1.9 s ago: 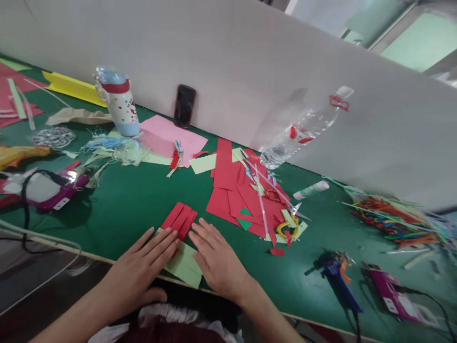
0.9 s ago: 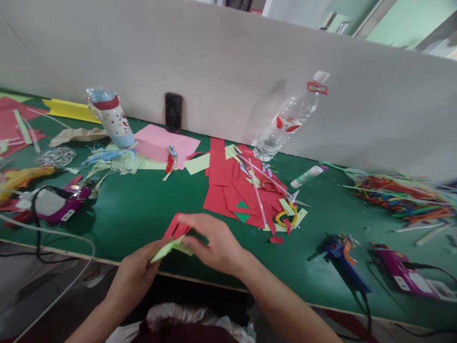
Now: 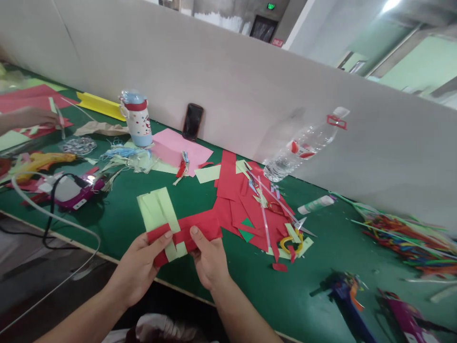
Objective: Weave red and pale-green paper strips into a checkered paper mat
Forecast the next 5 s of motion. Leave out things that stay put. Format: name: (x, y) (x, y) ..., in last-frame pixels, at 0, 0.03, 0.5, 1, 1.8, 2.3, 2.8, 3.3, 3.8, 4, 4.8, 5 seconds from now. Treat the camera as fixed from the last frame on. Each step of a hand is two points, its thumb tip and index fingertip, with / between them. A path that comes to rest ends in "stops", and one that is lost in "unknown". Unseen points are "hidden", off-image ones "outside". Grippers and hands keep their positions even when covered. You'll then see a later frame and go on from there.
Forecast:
red and pale-green woven paper mat: (175, 231) (174, 231) (173, 234) (172, 235) (176, 227) (174, 231) (190, 254) (192, 253) (191, 252) (191, 251) (185, 246) (183, 248)
left hand: (175, 230)/(178, 222) (175, 230)/(178, 222) (170, 227)/(172, 216) (170, 222)/(170, 217) (178, 241)/(174, 228) (173, 246)/(172, 231) (189, 267)/(192, 255) (184, 232)/(186, 238) (184, 232)/(182, 239) (183, 231)/(183, 237) (183, 232)/(184, 244) (181, 230)/(180, 245)
right hand: (193, 225)/(190, 223) (193, 224)/(191, 221) (190, 225)/(189, 219) (189, 226)/(186, 220) (193, 222)/(191, 218) (220, 210)/(217, 204) (187, 229)/(182, 225) (188, 224)/(190, 231) (190, 220)/(191, 228) (189, 220)/(190, 227) (186, 252)/(177, 245) (184, 268)/(179, 261)

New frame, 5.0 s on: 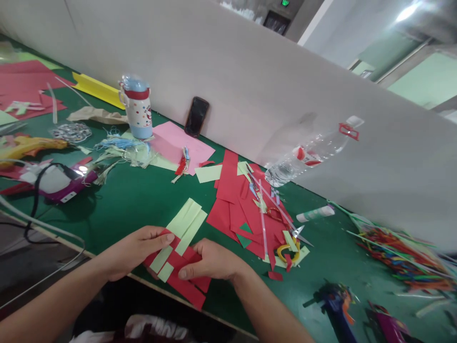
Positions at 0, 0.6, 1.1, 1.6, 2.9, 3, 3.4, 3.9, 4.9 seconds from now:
red and pale-green woven paper mat: (179, 254) (182, 243) (174, 232) (173, 235) (175, 244) stops
left hand: (179, 235)/(175, 250) (172, 245)/(180, 235) (168, 224)/(173, 219) (171, 226)/(176, 220) (158, 287)/(181, 252) (155, 268)/(175, 245) (159, 264)/(171, 236) (164, 264)/(177, 231) (163, 284)/(177, 224)
right hand: (179, 278)/(173, 268) (178, 263)/(173, 258) (167, 247)/(168, 251) (165, 248)/(168, 254) (186, 276)/(178, 267) (186, 275)/(178, 268) (188, 277)/(178, 267) (172, 280)/(174, 244) (157, 301)/(162, 260)

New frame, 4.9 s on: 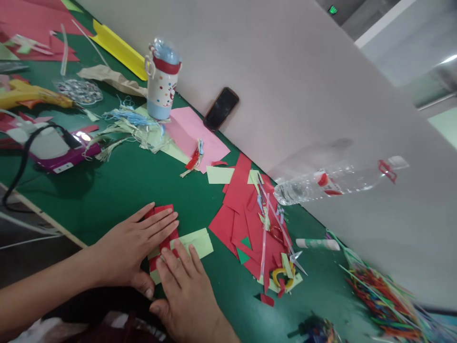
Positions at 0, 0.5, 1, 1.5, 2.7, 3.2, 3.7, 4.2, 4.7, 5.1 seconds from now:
left hand: (153, 291)/(179, 226) (146, 286)/(173, 220) (149, 284)/(175, 221) (159, 287)/(182, 226) (148, 304)/(178, 248) (132, 325)/(168, 273) (132, 325)/(170, 278) (134, 315)/(165, 275) (162, 258)/(172, 254) (167, 250)/(173, 239)
right hand: (143, 312)/(155, 263) (142, 298)/(150, 254) (192, 252)/(189, 234) (181, 235)/(192, 209) (190, 288)/(189, 260) (182, 298)/(183, 267) (190, 291)/(190, 264) (186, 286)/(186, 266) (193, 252)/(193, 240) (190, 246)/(193, 246)

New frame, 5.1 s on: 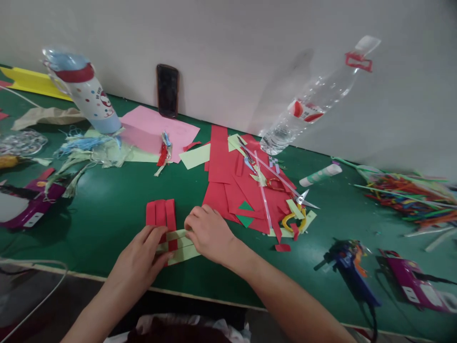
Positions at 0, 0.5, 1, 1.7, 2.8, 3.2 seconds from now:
left hand: (166, 246)/(168, 234) (168, 239)/(168, 234) (167, 234)/(165, 242) (166, 233)/(166, 241) (166, 236)/(168, 244) (165, 236)/(168, 237)
right hand: (188, 233)/(190, 232) (187, 231)/(187, 228) (177, 204)/(168, 200) (173, 211)/(172, 205) (170, 214)/(168, 215) (172, 218)/(169, 220)

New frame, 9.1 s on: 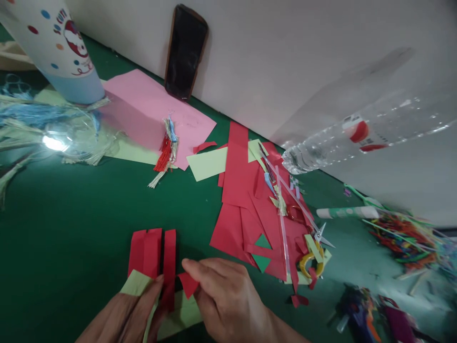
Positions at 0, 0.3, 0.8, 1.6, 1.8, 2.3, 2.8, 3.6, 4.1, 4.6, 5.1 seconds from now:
right hand: (201, 282)/(180, 264) (187, 328)/(180, 322) outside outside (191, 334)/(179, 329) (167, 283)/(169, 277) outside (184, 288)/(183, 292) (180, 252)/(176, 246) outside/(182, 302) (192, 336)/(185, 297)

